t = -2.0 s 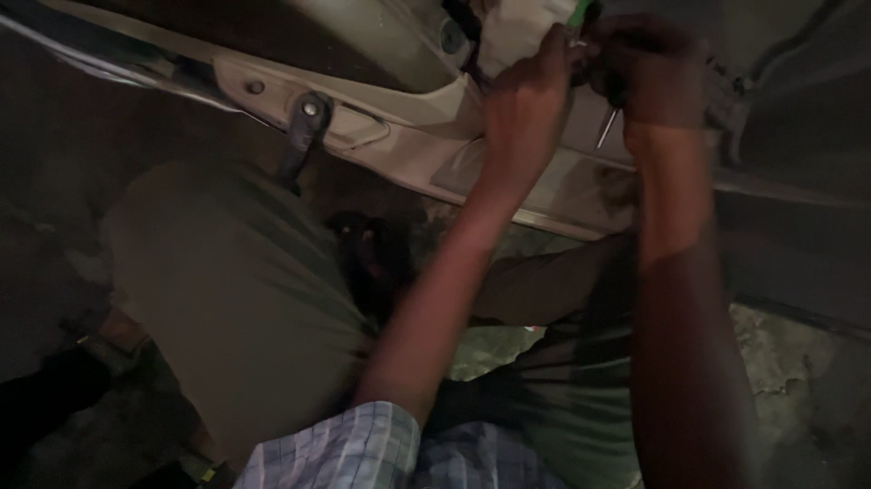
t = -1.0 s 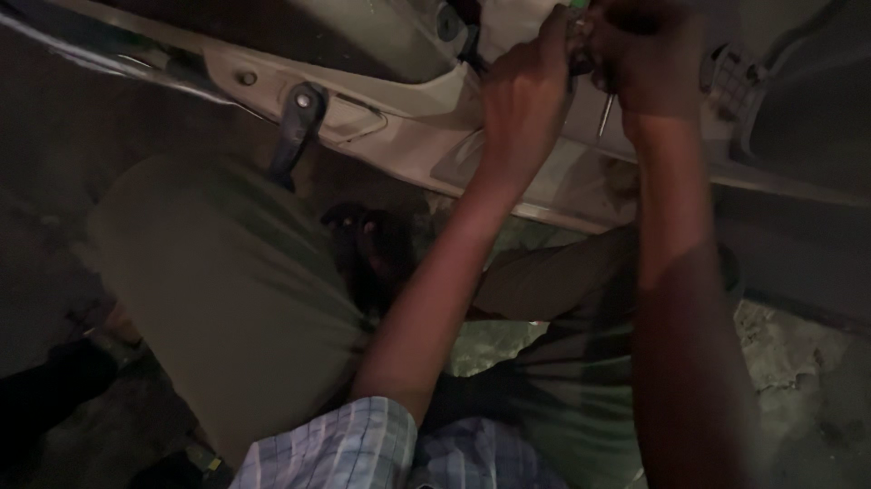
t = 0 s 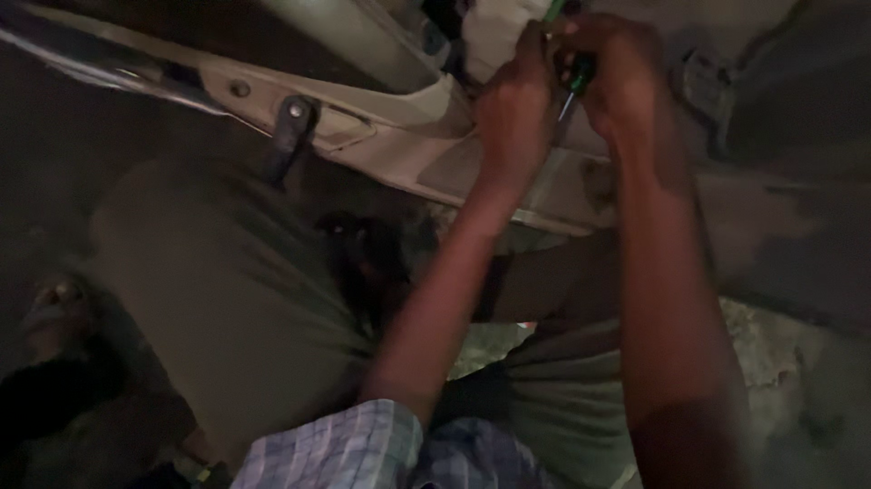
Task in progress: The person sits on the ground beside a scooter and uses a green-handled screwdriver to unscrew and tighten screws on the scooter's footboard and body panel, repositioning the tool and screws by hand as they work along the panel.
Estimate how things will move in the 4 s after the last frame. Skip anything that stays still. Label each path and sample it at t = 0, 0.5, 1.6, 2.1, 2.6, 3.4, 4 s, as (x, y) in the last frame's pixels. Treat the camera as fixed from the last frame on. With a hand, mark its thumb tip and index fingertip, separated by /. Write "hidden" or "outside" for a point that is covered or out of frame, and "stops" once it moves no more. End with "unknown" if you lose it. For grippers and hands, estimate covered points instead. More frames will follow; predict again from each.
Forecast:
green-handled screwdriver: (574, 87) (627, 43) (617, 41) (620, 46) (616, 36) (581, 66) (589, 58)
left hand: (555, 53)/(535, 20) (545, 49)/(533, 18) (551, 48)/(539, 20) (556, 44)/(546, 13) (560, 44)/(544, 8) (571, 72)/(527, 16) (590, 62)/(533, 9)
right hand: (584, 25)/(574, 27) (659, 49)/(676, 28) (639, 48)/(654, 22) (628, 70)/(652, 43) (644, 40)/(642, 23) (615, 38)/(609, 44) outside/(633, 9)

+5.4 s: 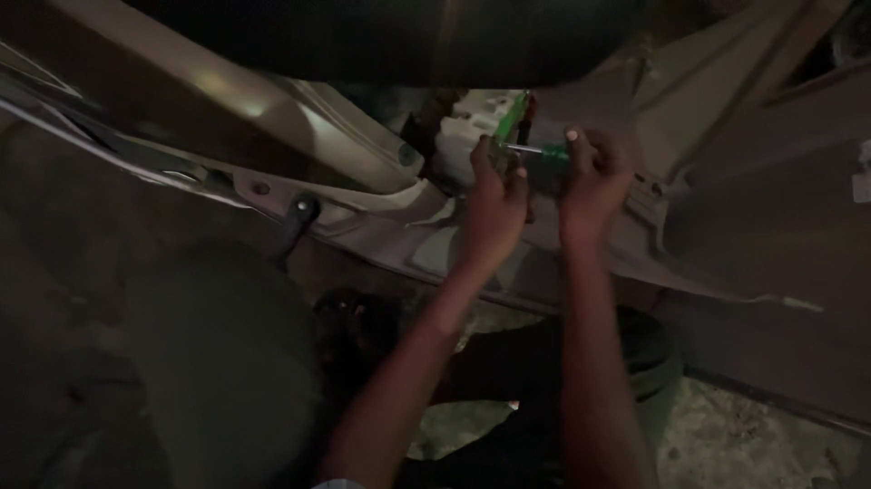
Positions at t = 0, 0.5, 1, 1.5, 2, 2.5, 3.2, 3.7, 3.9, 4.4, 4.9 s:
left hand: (521, 173)/(487, 134) (520, 172)/(487, 132) (524, 177)/(483, 135) (530, 169)/(484, 134) (523, 175)/(487, 136) (513, 177)/(486, 140) (511, 186)/(480, 135) (515, 184)/(480, 130) (510, 186)/(483, 134) (508, 183)/(486, 132) (500, 178)/(484, 133)
right hand: (577, 129)/(569, 140) (563, 160)/(569, 150) (567, 147)/(569, 145) (561, 160)/(570, 152) (567, 152)/(574, 141) (562, 156)/(576, 135) (552, 155)/(567, 133) (573, 134)/(573, 132) (571, 150)/(566, 135) (575, 137)/(579, 122) (581, 131)/(578, 160)

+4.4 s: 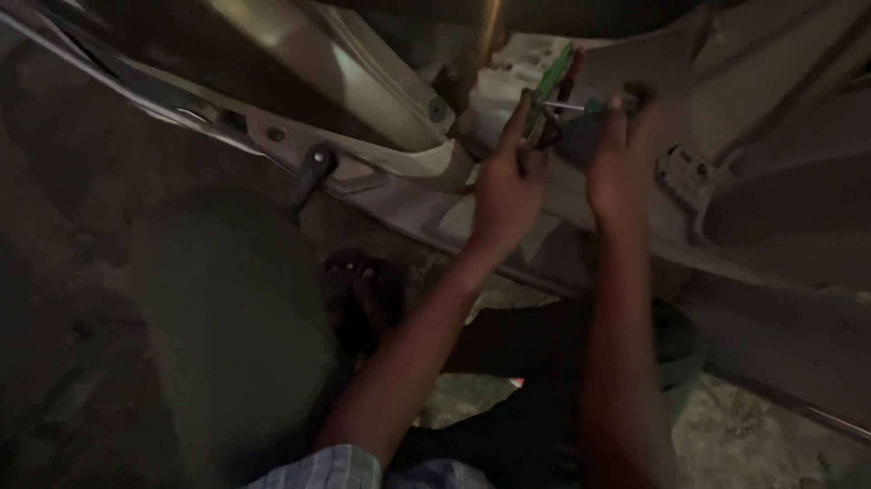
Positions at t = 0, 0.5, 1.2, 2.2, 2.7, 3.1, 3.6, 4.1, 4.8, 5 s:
green-handled screwdriver: (589, 107) (589, 111) (592, 108) (594, 112) (600, 109) (587, 113) (618, 98) (611, 117) (600, 102) (600, 107)
left hand: (536, 151)/(520, 92) (529, 146)/(517, 93) (543, 152)/(517, 89) (546, 156)/(519, 88) (545, 157)/(523, 94) (553, 150)/(520, 88) (557, 151)/(531, 90) (555, 163)/(532, 90) (551, 153)/(524, 87) (551, 146)/(520, 83)
right hand: (617, 105)/(624, 89) (623, 100)/(615, 133) (622, 86)/(615, 130) (589, 121)/(602, 103) (591, 120)/(607, 102) (601, 93)/(593, 124) (622, 109)/(639, 102) (622, 136)/(637, 123) (600, 98)/(606, 111) (598, 97)/(615, 125)

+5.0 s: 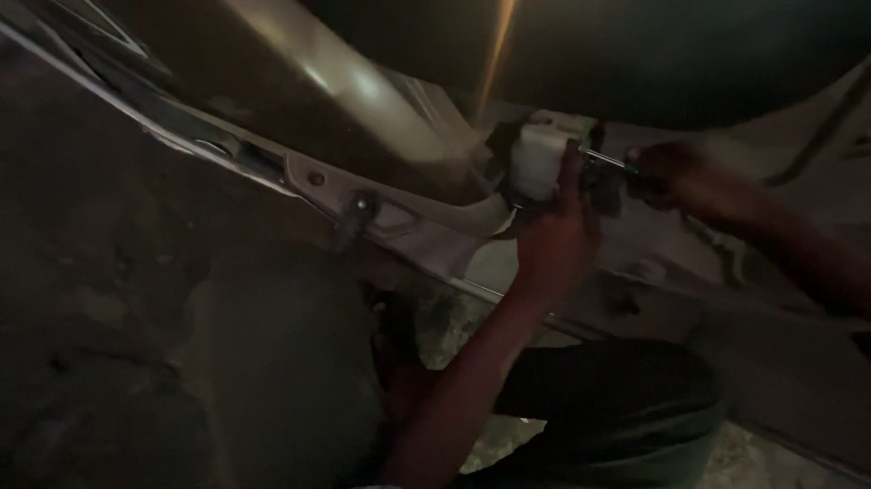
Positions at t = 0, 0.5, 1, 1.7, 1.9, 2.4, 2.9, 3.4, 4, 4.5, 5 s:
green-handled screwdriver: (629, 167) (629, 169) (622, 160) (622, 163) (629, 164) (640, 175) (648, 178) (648, 179) (647, 183) (646, 181) (641, 178)
left hand: (587, 204)/(564, 145) (596, 235)/(587, 185) (592, 232)/(576, 184) (617, 228)/(591, 173) (617, 220)/(601, 172) (622, 197)/(611, 182) (627, 201)/(612, 210) (623, 202)/(608, 213) (622, 201)/(614, 204) (622, 199)/(610, 210) (617, 211)/(603, 198)
right hand: (631, 160)/(641, 184) (624, 181)/(629, 167) (626, 147)/(622, 189) (631, 160)/(638, 194) (634, 161)/(646, 194) (647, 172)/(645, 190) (652, 187)/(654, 182) (643, 186)/(652, 193) (642, 186)/(649, 198) (654, 170)/(652, 199) (643, 181)/(643, 190)

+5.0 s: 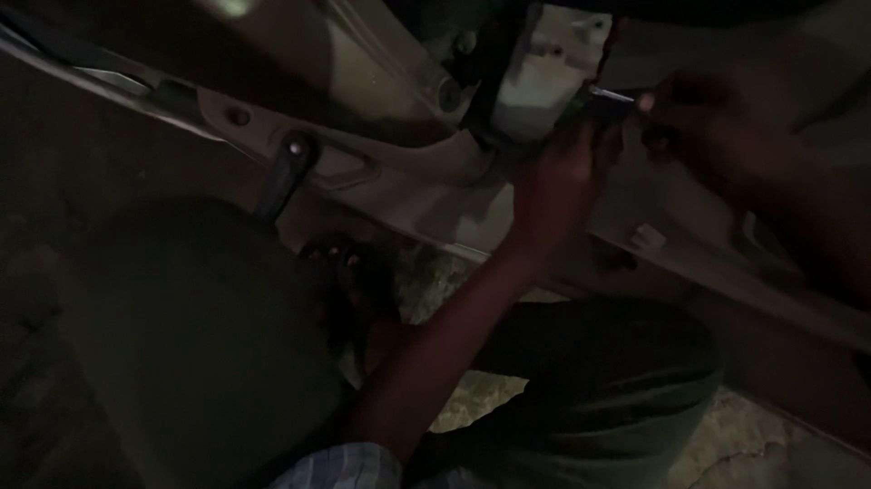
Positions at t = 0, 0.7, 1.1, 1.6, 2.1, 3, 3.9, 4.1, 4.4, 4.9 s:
green-handled screwdriver: (642, 102) (632, 98) (625, 93) (623, 91) (640, 94) (637, 98) (643, 98) (644, 98) (641, 99) (625, 94)
left hand: (610, 145)/(595, 129) (594, 163)/(576, 85) (618, 170)/(582, 69) (627, 136)/(575, 57) (624, 151)/(576, 65) (613, 167)/(573, 75) (633, 208)/(633, 115) (633, 194)/(626, 117) (646, 176)/(628, 103) (669, 140)/(627, 72)
right hand: (645, 105)/(644, 118) (637, 104)/(642, 102) (628, 99)/(636, 105) (624, 95)/(636, 97) (641, 107)/(636, 103) (640, 103)/(645, 129) (643, 112)/(651, 97) (634, 112)/(648, 97) (637, 111)/(644, 98) (628, 127)/(632, 86)

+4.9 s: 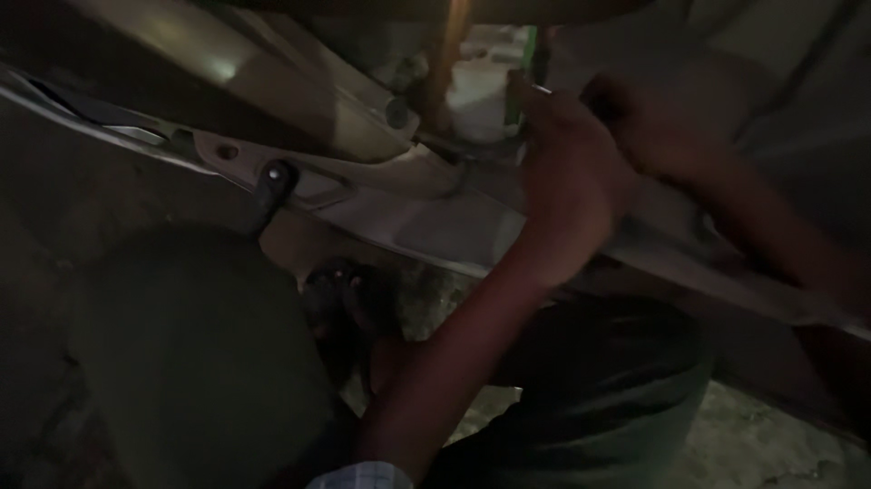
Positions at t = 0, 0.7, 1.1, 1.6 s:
green-handled screwdriver: (574, 102) (565, 140) (589, 141) hidden
left hand: (610, 137)/(559, 81) (506, 107)/(446, 40) (498, 125)/(459, 46) (525, 136)/(462, 72)
right hand: (581, 131)/(581, 94) (555, 156)/(554, 129) (590, 155)/(588, 144) (782, 232)/(781, 216)

